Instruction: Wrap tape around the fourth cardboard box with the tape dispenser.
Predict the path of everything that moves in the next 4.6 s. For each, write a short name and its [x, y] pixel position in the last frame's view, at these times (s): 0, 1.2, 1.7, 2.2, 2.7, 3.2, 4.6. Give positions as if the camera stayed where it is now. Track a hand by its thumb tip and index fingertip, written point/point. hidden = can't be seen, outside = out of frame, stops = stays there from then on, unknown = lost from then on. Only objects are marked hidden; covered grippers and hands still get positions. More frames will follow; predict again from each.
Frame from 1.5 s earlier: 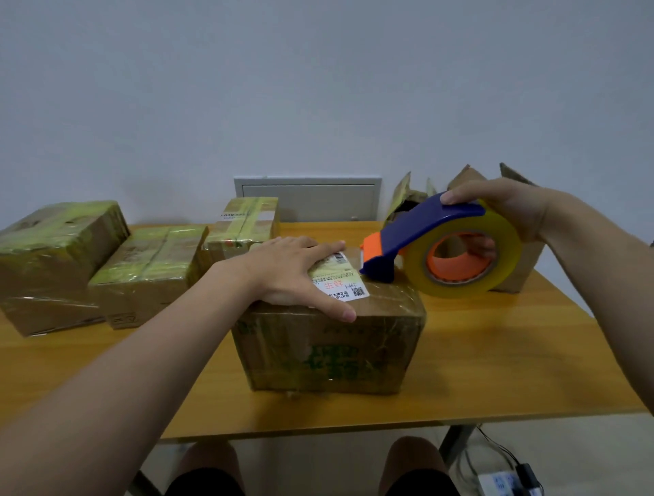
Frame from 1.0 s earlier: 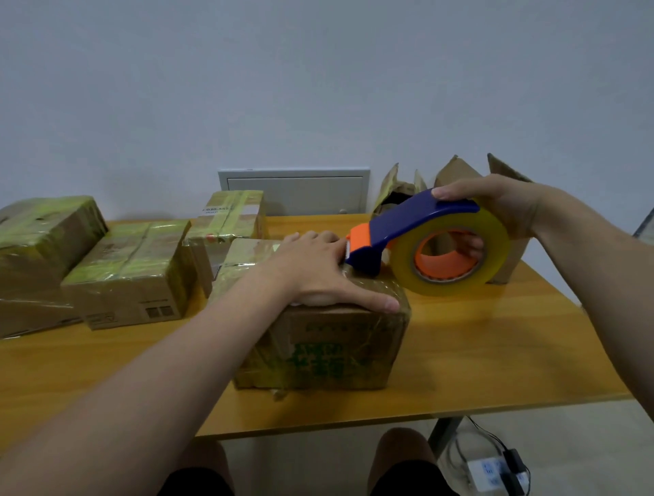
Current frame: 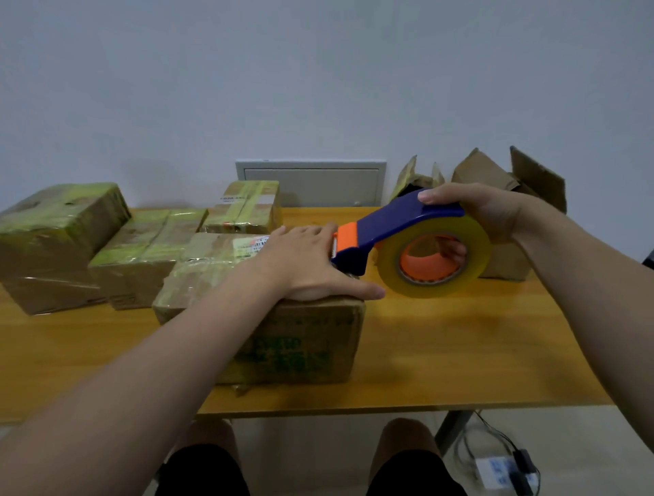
blue and orange tape dispenser with yellow tape roll: [417, 242] hidden hidden [406, 252] [413, 193] [288, 182] [418, 167]
left hand: [383, 288]/[339, 251] [346, 242]/[348, 226] [346, 242]/[346, 227] [351, 244]/[345, 233] [354, 227]/[342, 223] [257, 239]/[240, 228] [373, 326]/[369, 252]

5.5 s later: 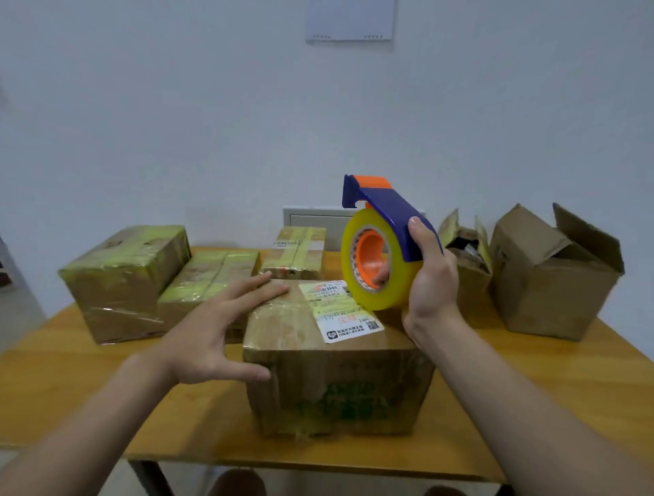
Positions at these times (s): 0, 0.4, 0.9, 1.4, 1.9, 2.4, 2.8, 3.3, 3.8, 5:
blue and orange tape dispenser with yellow tape roll: [386, 240] [394, 236] [490, 268] [521, 280] [512, 284] [513, 286] [536, 312] [540, 315] [526, 313] [508, 304]
cardboard box with green ends and white shipping label: [339, 358] [393, 365] [439, 368] [442, 370] [433, 352] stops
left hand: [277, 371]/[286, 283] [405, 396]/[366, 316] [411, 310]/[399, 301] [419, 396]/[420, 317] [409, 340]/[403, 291] [401, 292]/[407, 300] [396, 317]/[397, 322] [393, 326]/[388, 339] [392, 326]/[382, 333] [375, 313]/[378, 283]
right hand: [409, 218]/[390, 221] [424, 190]/[397, 219] [489, 207]/[473, 251] [546, 228]/[515, 270] [514, 236]/[507, 268] [517, 231]/[520, 269] [531, 250]/[534, 306] [524, 270]/[521, 303] [490, 264]/[493, 304] [476, 271]/[474, 295]

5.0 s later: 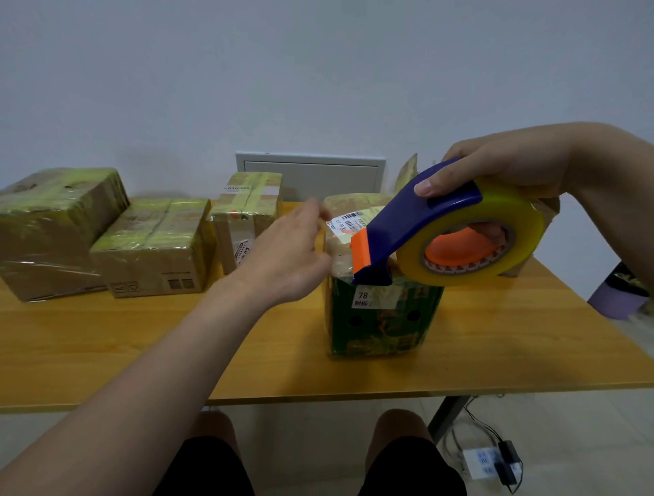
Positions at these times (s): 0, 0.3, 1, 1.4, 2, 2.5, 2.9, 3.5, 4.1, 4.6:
blue and orange tape dispenser with yellow tape roll: [453, 227] [463, 228] [520, 245] [516, 244] [454, 226] [480, 256] [426, 251] [433, 269] [472, 249] [437, 283]
cardboard box with green ends and white shipping label: [380, 283] [380, 283] [389, 279] [387, 278] [348, 269] [363, 275] [317, 273] stops
left hand: [327, 250]/[332, 220] [360, 232]/[370, 215] [369, 239]/[371, 221] [402, 235]/[391, 210] [360, 222]/[359, 206] [385, 227]/[378, 220] [342, 222]/[336, 215] [331, 214]/[326, 221] [370, 230]/[332, 225] [362, 219]/[330, 221]
right hand: [423, 192]/[422, 224] [445, 192]/[438, 225] [519, 213]/[527, 249] [510, 216]/[492, 238] [464, 186]/[430, 210] [483, 211]/[454, 240] [427, 202]/[403, 238] [444, 232]/[413, 260] [457, 225]/[460, 248] [371, 266]/[402, 269]

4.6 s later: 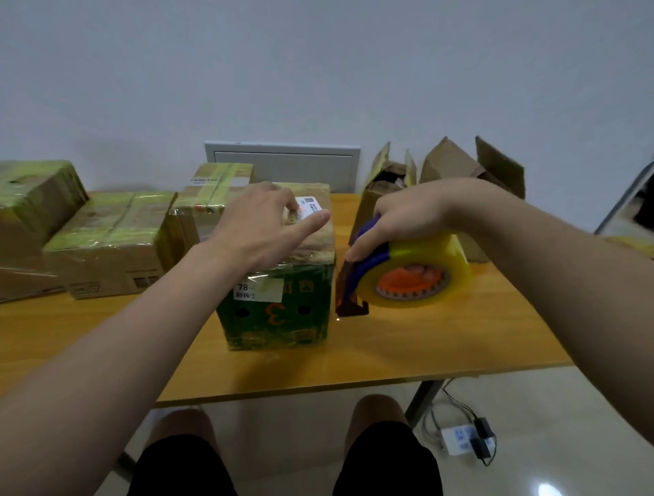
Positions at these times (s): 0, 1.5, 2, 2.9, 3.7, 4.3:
blue and orange tape dispenser with yellow tape roll: [404, 272] [304, 158] [311, 157] [319, 160] [366, 134] [403, 151]
cardboard box with green ends and white shipping label: [280, 269] [279, 263] [285, 263] [272, 259] [326, 272] [317, 245]
left hand: [330, 209]/[300, 212] [356, 257]/[300, 230] [317, 241]/[293, 244] [304, 250]/[306, 252] [284, 261]/[303, 247] [401, 274]/[352, 222]
right hand: [338, 257]/[370, 259] [322, 144]/[298, 147] [330, 153]/[303, 150] [334, 161]/[316, 161] [388, 106]/[366, 121] [425, 126]/[411, 135]

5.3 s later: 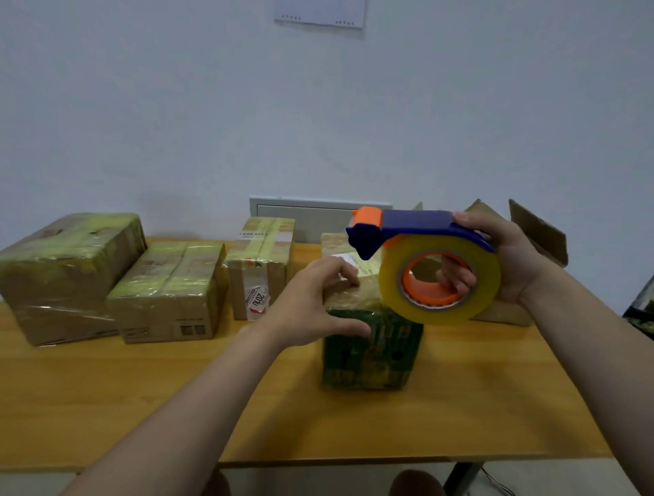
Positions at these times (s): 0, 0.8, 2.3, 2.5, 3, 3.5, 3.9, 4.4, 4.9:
blue and orange tape dispenser with yellow tape roll: [429, 264] [434, 261] [469, 287] [464, 280] [451, 282] [457, 284] [463, 289] [518, 308] [516, 318]
left hand: [371, 324]/[359, 283] [347, 227]/[357, 242] [337, 291]/[331, 276] [335, 291]/[328, 275] [330, 297]/[321, 289] [317, 260]/[328, 256] [371, 258]/[373, 256] [397, 278]/[371, 263] [418, 282]/[398, 255]
right hand: [451, 221]/[408, 247] [453, 224]/[424, 256] [469, 252]/[457, 282] [460, 244]/[445, 273] [441, 250]/[430, 277] [441, 252]/[435, 280] [460, 254]/[443, 279] [518, 288]/[501, 305] [521, 292]/[492, 303]

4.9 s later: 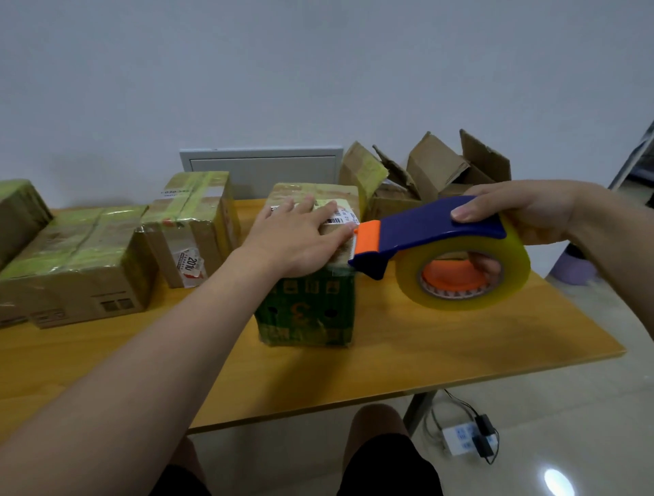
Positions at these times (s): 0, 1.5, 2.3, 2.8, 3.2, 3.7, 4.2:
blue and orange tape dispenser with yellow tape roll: [446, 251] [420, 274] [310, 152] [317, 152] [322, 154] stops
cardboard box with green ends and white shipping label: [309, 268] [308, 273] [301, 265] [301, 265] [306, 260] [302, 257] [297, 258]
left hand: [352, 225]/[335, 199] [354, 229]/[331, 201] [268, 206]/[271, 238] [270, 225]/[284, 233] [344, 262]/[312, 248] [378, 260]/[334, 240] [371, 251]/[327, 237]
right hand: [446, 221]/[426, 238] [348, 260]/[377, 252] [327, 132]/[315, 145] [335, 138]/[323, 137] [341, 142]/[330, 143] [348, 146]/[333, 148] [339, 153]/[332, 155]

